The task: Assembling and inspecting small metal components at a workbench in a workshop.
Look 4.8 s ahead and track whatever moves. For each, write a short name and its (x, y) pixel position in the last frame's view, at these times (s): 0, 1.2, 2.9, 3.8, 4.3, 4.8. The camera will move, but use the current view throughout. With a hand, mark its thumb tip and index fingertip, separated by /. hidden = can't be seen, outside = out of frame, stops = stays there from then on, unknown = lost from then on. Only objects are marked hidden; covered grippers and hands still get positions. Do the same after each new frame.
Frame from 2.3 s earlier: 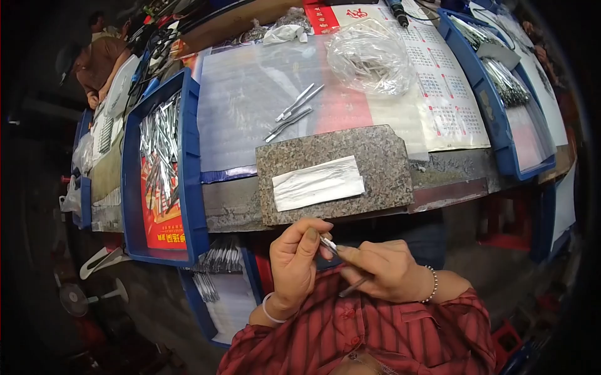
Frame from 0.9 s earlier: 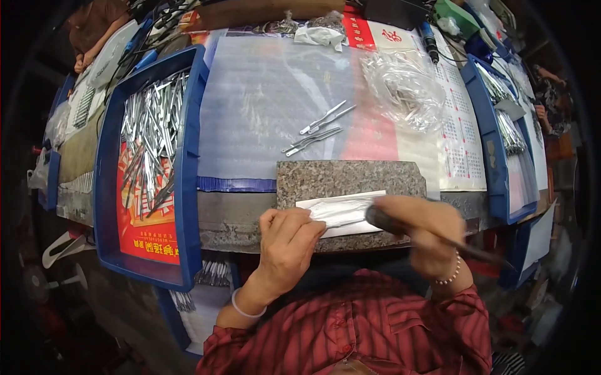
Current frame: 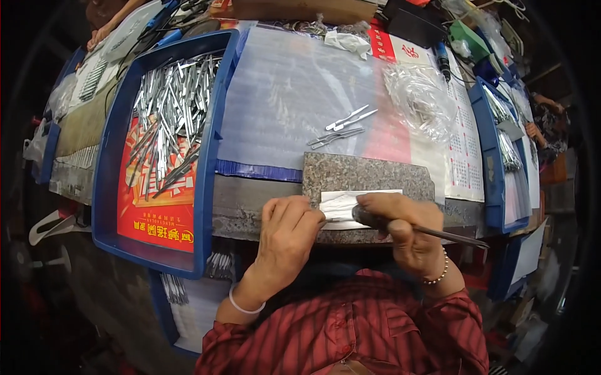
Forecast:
dark-handled screwdriver: (413, 228) (448, 248) (376, 282) (398, 93) (392, 89) (431, 212)
slim metal tweezers: (347, 117) (347, 117) (349, 113) (315, 262) (333, 281) (363, 264)
left hand: (317, 225)/(321, 219) (308, 227)/(309, 221) (337, 112)/(331, 103) (303, 268)/(298, 265) (323, 280)/(321, 271) (355, 260)/(360, 243)
right hand: (371, 227)/(366, 212) (460, 238)/(430, 248) (372, 299)/(370, 290) (407, 111)/(405, 111) (403, 109)/(404, 107) (429, 226)/(431, 216)

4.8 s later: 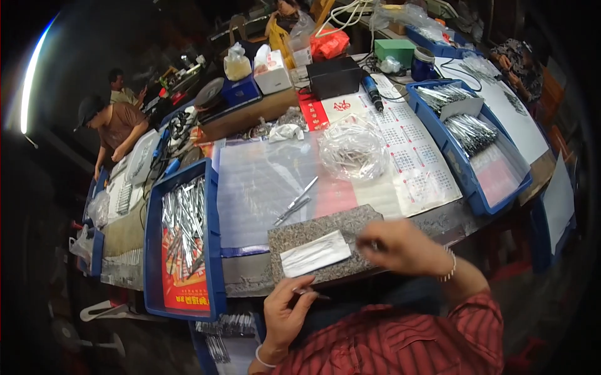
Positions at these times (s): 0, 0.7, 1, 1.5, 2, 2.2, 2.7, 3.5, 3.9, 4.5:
dark-handled screwdriver: (362, 240) (420, 267) (384, 310) (365, 324) (367, 329) (382, 275) (346, 253) (316, 284) (331, 254) (364, 245)
slim metal tweezers: (310, 293) (352, 302) (349, 306) (341, 303) (341, 301) (331, 272) (316, 261) (307, 265) (304, 267) (311, 264)
small pale strip: hidden (395, 277) (348, 298) (334, 298) hidden hidden hidden hidden hidden hidden
left hand: (313, 293)/(311, 280) (353, 299)/(348, 280) (326, 290)/(338, 280) (321, 291)/(332, 283) (330, 304)/(331, 297) (307, 281)/(305, 277) (305, 272)/(301, 266) (289, 278)/(286, 273) stops
right hand: (365, 252)/(362, 243) (382, 288)/(377, 285) (368, 311)/(357, 293) (353, 317)/(341, 303) (359, 310)/(354, 302) (364, 280)/(361, 264) (319, 258)/(323, 252) (289, 288)/(287, 269) (308, 259)/(308, 252) (348, 243)/(345, 249)

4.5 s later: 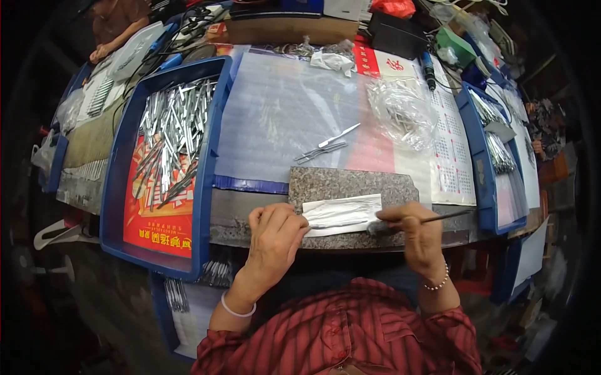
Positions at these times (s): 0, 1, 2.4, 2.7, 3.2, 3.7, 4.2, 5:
dark-handled screwdriver: (413, 222) (368, 249) (308, 286) (331, 300) (402, 265) (375, 104) (416, 154) (433, 254)
slim metal tweezers: (336, 225) (224, 291) hidden hidden hidden hidden hidden hidden
slim metal tweezers: (339, 135) (339, 135) (339, 135) (339, 135) (328, 125) (335, 280) (345, 271) (385, 269)
left hand: (303, 230)/(304, 226) (212, 309)/(208, 309) (211, 301)/(209, 296) (317, 168)/(320, 157) (315, 136)/(308, 132) (306, 280)/(304, 273) (333, 259)/(337, 252) (375, 269)/(380, 265)
right hand: (400, 215)/(386, 219) (348, 263)/(345, 264) (318, 300)/(319, 293) (336, 311)/(337, 303) (394, 274)/(393, 266) (387, 122)/(385, 121) (413, 182)/(416, 175) (403, 268)/(403, 260)

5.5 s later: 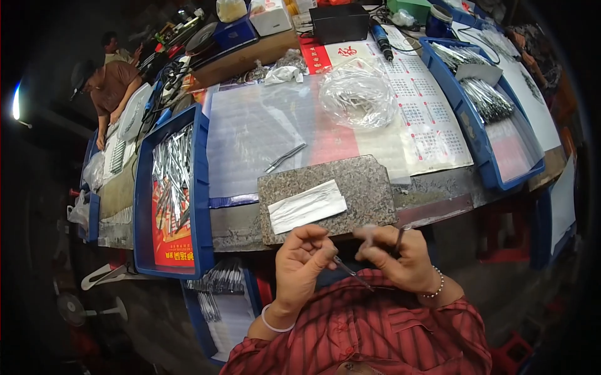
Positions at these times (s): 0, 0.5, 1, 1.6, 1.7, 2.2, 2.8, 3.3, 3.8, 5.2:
dark-handled screwdriver: (398, 242) (369, 281) (353, 298) (366, 223) (361, 213) (341, 201) (313, 235) (319, 208) (350, 204) (339, 242)
slim metal tweezers: (349, 271) (337, 264) (329, 262) (315, 232) (307, 219) (306, 214) (292, 223) (295, 221) (298, 221) (298, 278)
small pale strip: (367, 240) (334, 256) (326, 259) hidden hidden hidden hidden hidden hidden hidden
left hand: (330, 250)/(323, 231) (316, 247)/(317, 238) (314, 250)/(314, 243) (291, 239)/(289, 236) (286, 228)/(283, 224) (292, 228)/(290, 219) (280, 232)/(276, 225) (280, 231)/(277, 223) (277, 231)/(274, 226) (281, 288)/(277, 284)
right hand: (363, 257)/(358, 237) (353, 274)/(346, 261) (344, 279)/(336, 266) (348, 231)/(345, 212) (337, 220)/(335, 195) (313, 210)/(317, 202) (289, 245)/(286, 218) (294, 210)/(299, 201) (329, 202)/(331, 201) (319, 268)/(319, 265)

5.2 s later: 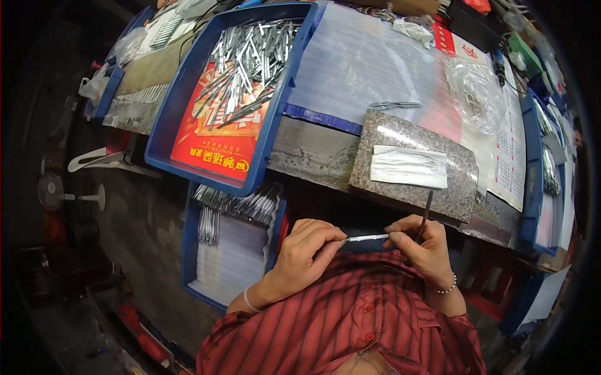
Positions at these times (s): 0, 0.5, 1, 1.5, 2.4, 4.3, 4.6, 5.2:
dark-handled screwdriver: (424, 217) (387, 234) (352, 232) (354, 239) (404, 245) (480, 236) (482, 229) (471, 210)
slim metal tweezers: (366, 238) (345, 250) (203, 232) (203, 226) hidden hidden hidden hidden
slim metal tweezers: (396, 105) (396, 105) (396, 105) (396, 105) (397, 106) (425, 237) (425, 230) (418, 230)
left hand: (339, 242)/(339, 237) (329, 254)/(330, 248) (199, 236)/(197, 234) (206, 240)/(201, 233) (390, 108)/(383, 102) (390, 326)/(385, 315) (427, 305)/(439, 293) (438, 241)/(435, 228)
right hand: (392, 236)/(390, 232) (363, 248)/(362, 242) (344, 247)/(343, 241) (350, 249)/(349, 243) (403, 259)/(403, 252) (449, 241)/(450, 239) (449, 235)/(450, 233) (443, 227)/(441, 229)

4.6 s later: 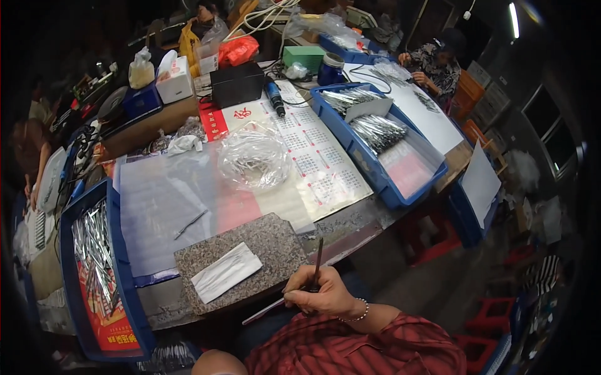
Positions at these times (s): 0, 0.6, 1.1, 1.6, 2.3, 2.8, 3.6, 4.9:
dark-handled screwdriver: (316, 267) (288, 267) (273, 112) (229, 105) (242, 158) (237, 181) (307, 269) (303, 268)
slim metal tweezers: (264, 311) (252, 318) (236, 338) (241, 337) (243, 337) (247, 326) (254, 307) (283, 319)
clear plastic bag of small parts: (254, 157) (254, 157) (256, 158) (239, 166) (235, 162) (244, 162) stops
small pale strip: hidden hidden hidden hidden hidden hidden (266, 291) (290, 289)
left hand: (282, 369)/(282, 358) (269, 317)/(261, 309) (236, 335)/(237, 331) (241, 331)/(241, 326) (244, 332)/(246, 327) unknown
right hand: (288, 298)/(288, 295) (272, 300)/(275, 301) (266, 128)/(278, 122) (232, 123)/(237, 119) (250, 170)/(250, 167) (256, 191)/(258, 190) (293, 287)/(284, 279) (281, 309)/(274, 305)

